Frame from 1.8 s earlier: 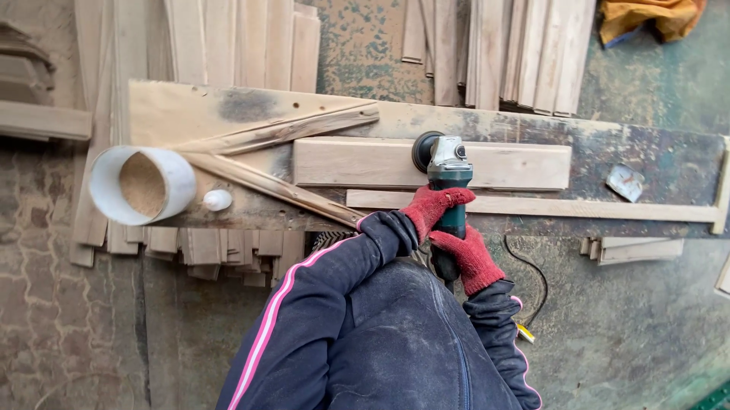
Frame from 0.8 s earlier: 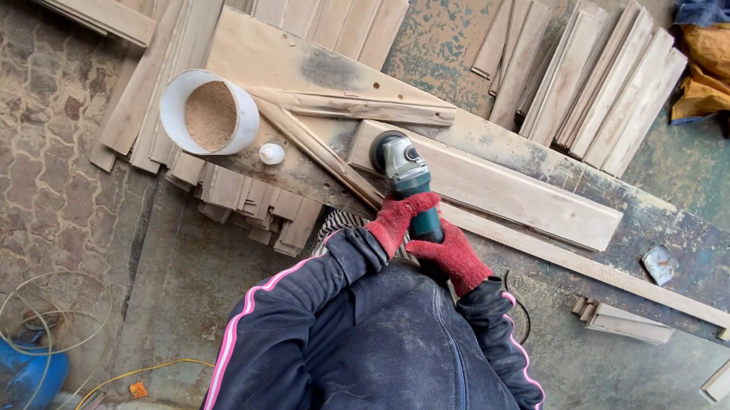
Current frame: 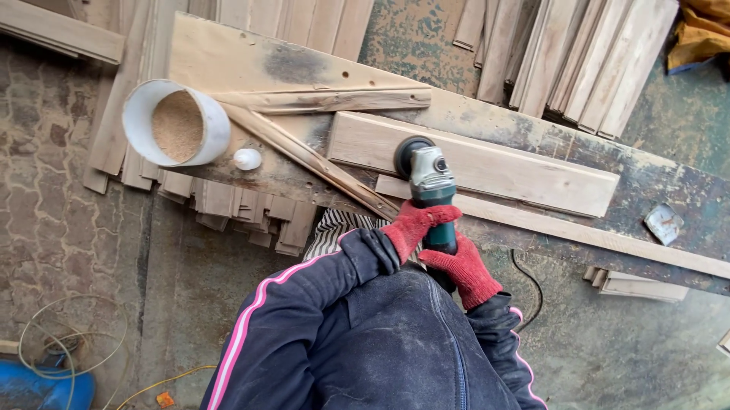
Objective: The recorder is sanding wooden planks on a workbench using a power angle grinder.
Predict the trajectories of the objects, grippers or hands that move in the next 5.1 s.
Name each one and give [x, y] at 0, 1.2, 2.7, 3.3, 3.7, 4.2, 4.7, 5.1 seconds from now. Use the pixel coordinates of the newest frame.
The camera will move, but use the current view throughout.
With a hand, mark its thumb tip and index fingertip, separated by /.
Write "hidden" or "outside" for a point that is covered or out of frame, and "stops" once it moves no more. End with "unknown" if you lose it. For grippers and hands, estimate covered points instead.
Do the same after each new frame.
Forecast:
teal angle grinder: [433, 194] [406, 180] [365, 169] [405, 164] [373, 157] [490, 185] [400, 164] [346, 159]
left hand: [459, 213]/[447, 202] [446, 191]/[430, 182] [393, 176]/[387, 172] [426, 177]/[418, 169] [391, 162]/[392, 165] [511, 206]/[498, 195] [425, 175]/[415, 167] [374, 165]/[370, 166]
right hand: [412, 256]/[429, 242] [400, 241]/[414, 219] [355, 232]/[375, 213] [387, 226]/[404, 215] [365, 219]/[384, 203] [455, 237]/[469, 241] [381, 225]/[400, 218] [340, 220]/[362, 204]

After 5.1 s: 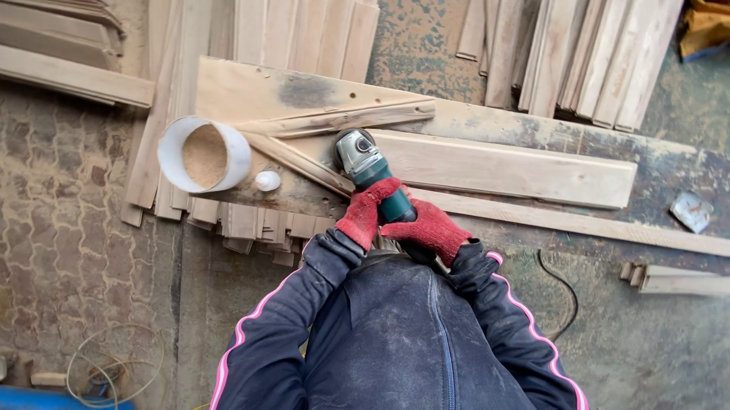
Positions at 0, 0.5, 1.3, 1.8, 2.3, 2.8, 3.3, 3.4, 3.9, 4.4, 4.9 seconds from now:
teal angle grinder: [374, 178] [530, 208] [381, 187] [455, 201] [384, 184] [513, 191] [571, 215] [552, 209] [509, 189] [715, 268] outside
left hand: [401, 182]/[397, 182] [541, 233]/[527, 221] [409, 199]/[402, 190] [473, 221]/[466, 210] [399, 190]/[398, 187] [515, 209]/[504, 195] [569, 236]/[555, 223] [551, 230]/[537, 217] [504, 201]/[490, 190] [690, 293]/[685, 279] outside/[715, 279]
right hand: [373, 235]/[391, 219] [488, 261]/[500, 259] [384, 247]/[398, 227] [434, 259]/[447, 249] [383, 239]/[395, 220] [475, 247]/[480, 233] [514, 263]/[520, 255] [504, 260]/[509, 249] [480, 245]/[480, 224] [652, 321]/[617, 275] [652, 308]/[655, 276]

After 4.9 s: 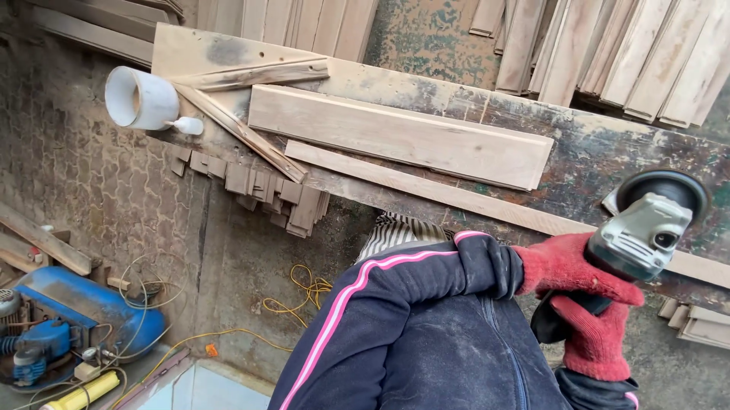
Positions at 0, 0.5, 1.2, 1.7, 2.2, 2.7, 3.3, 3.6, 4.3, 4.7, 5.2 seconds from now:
teal angle grinder: [622, 260] [706, 241] outside outside outside outside stops
small worn piece of sandpaper: [611, 202] [611, 202] [611, 202] [611, 202] [611, 202] [612, 168] [405, 125] [323, 105] [450, 151] [437, 150] [425, 127]
left hand: [625, 302]/[636, 272] [539, 258]/[538, 234] [370, 151]/[362, 142] [381, 149]/[374, 135] [335, 164]/[324, 153] [305, 122]/[288, 100] [305, 103]/[302, 79] [305, 103]/[303, 76] [304, 103]/[301, 82] stops
right hand: [559, 308]/[578, 267] [625, 266]/[681, 274] [718, 244]/outside [688, 228]/outside [706, 222]/outside [601, 182]/[609, 164] [401, 150]/[427, 125] [299, 137]/[329, 109] [435, 173]/[469, 159] [426, 175]/[451, 155] [419, 152]/[442, 128]

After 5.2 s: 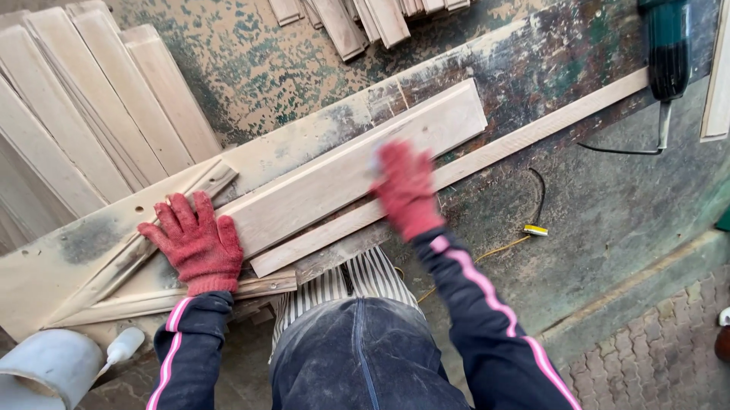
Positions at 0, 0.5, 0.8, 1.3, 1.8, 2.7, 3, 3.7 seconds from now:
small worn piece of sandpaper: [382, 161] [358, 178] [339, 192] [324, 209] [325, 214] [403, 124] [328, 174] [470, 100]
right hand: [375, 178]/[381, 144] [354, 194]/[360, 159] [327, 217]/[336, 176] [309, 237]/[318, 195] [312, 249]/[311, 206] [377, 154]/[403, 114] [331, 189]/[333, 154] [456, 117]/[483, 91]

